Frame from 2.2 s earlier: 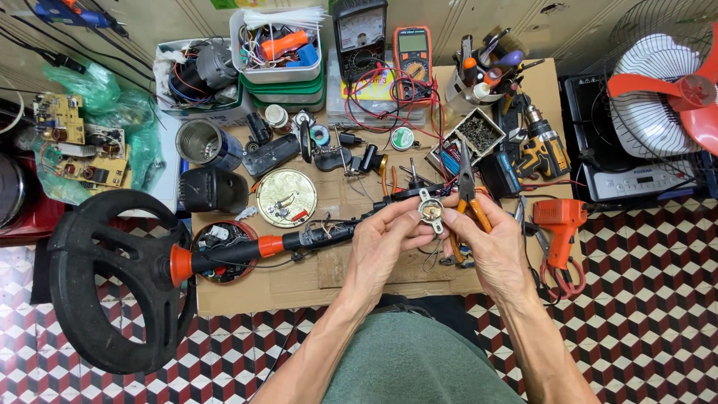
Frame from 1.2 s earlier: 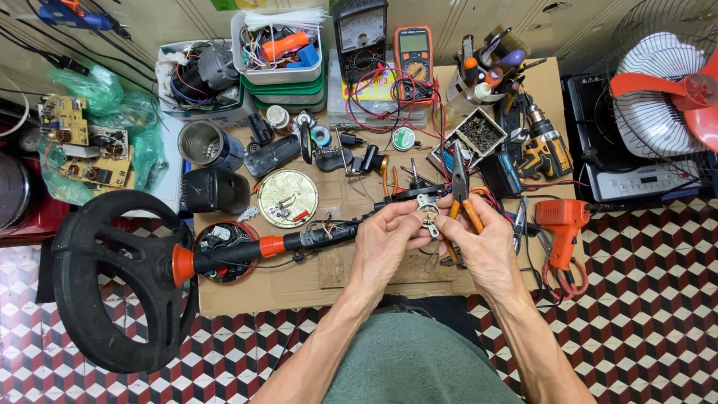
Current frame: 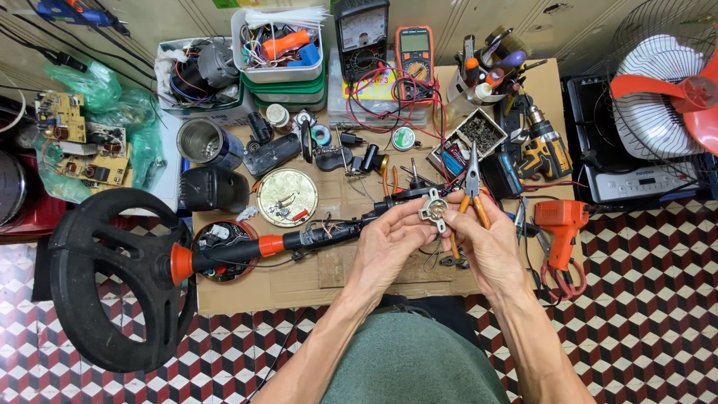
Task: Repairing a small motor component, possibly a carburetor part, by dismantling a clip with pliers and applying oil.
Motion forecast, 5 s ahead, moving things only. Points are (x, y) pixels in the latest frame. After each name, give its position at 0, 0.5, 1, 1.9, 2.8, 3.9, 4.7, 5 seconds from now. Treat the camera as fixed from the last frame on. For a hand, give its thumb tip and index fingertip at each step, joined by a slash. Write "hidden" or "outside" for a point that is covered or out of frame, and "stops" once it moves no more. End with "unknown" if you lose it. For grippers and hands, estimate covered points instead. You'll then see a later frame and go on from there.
orange-handled needle-nose pliers: (471, 195) (470, 197) (469, 199) (468, 199) (468, 200) (475, 203) (474, 209) (472, 210)
left hand: (427, 232)/(426, 202) (430, 229)/(427, 204) (423, 219)/(423, 202) (428, 217)/(428, 200) (411, 205)/(427, 208) (412, 210)/(433, 206) (424, 209)/(433, 200) (427, 217)/(425, 188)
right hand: (449, 212)/(448, 199) (449, 213)/(447, 200) (446, 214)/(445, 200) (446, 215)/(443, 203) (449, 214)/(442, 204) (452, 220)/(446, 210) stops

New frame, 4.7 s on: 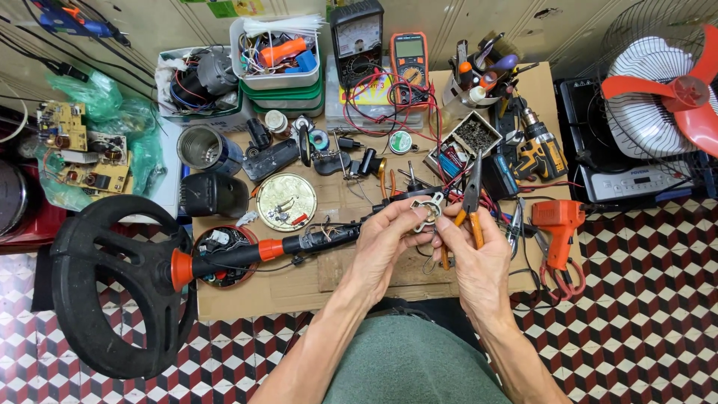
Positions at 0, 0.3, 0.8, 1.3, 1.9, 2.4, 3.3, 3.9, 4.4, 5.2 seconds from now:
small silver metal bearing bracket: (430, 211) (428, 205) (426, 211) (416, 205) (399, 198) (401, 201) (402, 203) (401, 205) (405, 204) (380, 231)
orange-handled needle-nose pliers: (469, 209) (467, 210) (478, 201) (467, 203) (436, 245) (436, 247) (436, 248) (435, 249) (438, 251) (497, 233)
left hand: (420, 210)/(429, 202) (423, 218)/(421, 190) (420, 219)/(421, 193) (409, 209)/(416, 198) (395, 202)/(398, 193) (399, 205)/(404, 197) (397, 209)/(399, 201) (396, 211)/(398, 201) (401, 210)/(403, 205) (376, 237)/(378, 228)
right hand: (442, 220)/(443, 212) (439, 221)/(442, 215) (449, 212)/(452, 205) (444, 213)/(443, 206) (434, 255)/(425, 255) (435, 256)/(425, 257) (433, 257)/(434, 279) (431, 256)/(434, 282) (432, 260)/(428, 274) (493, 235)/(495, 228)

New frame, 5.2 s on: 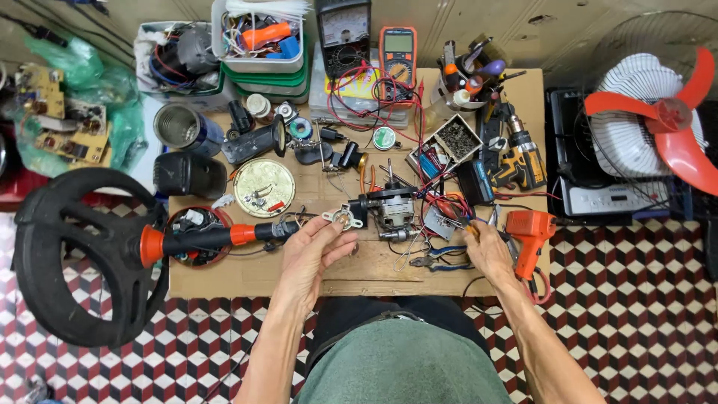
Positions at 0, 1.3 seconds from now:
small silver metal bearing bracket: (342, 219) (369, 281)
orange-handled needle-nose pliers: (471, 230) (494, 246)
left hand: (337, 224)/(342, 216) (371, 290)/(368, 280)
right hand: (467, 232)/(472, 225) (411, 262)/(402, 264)

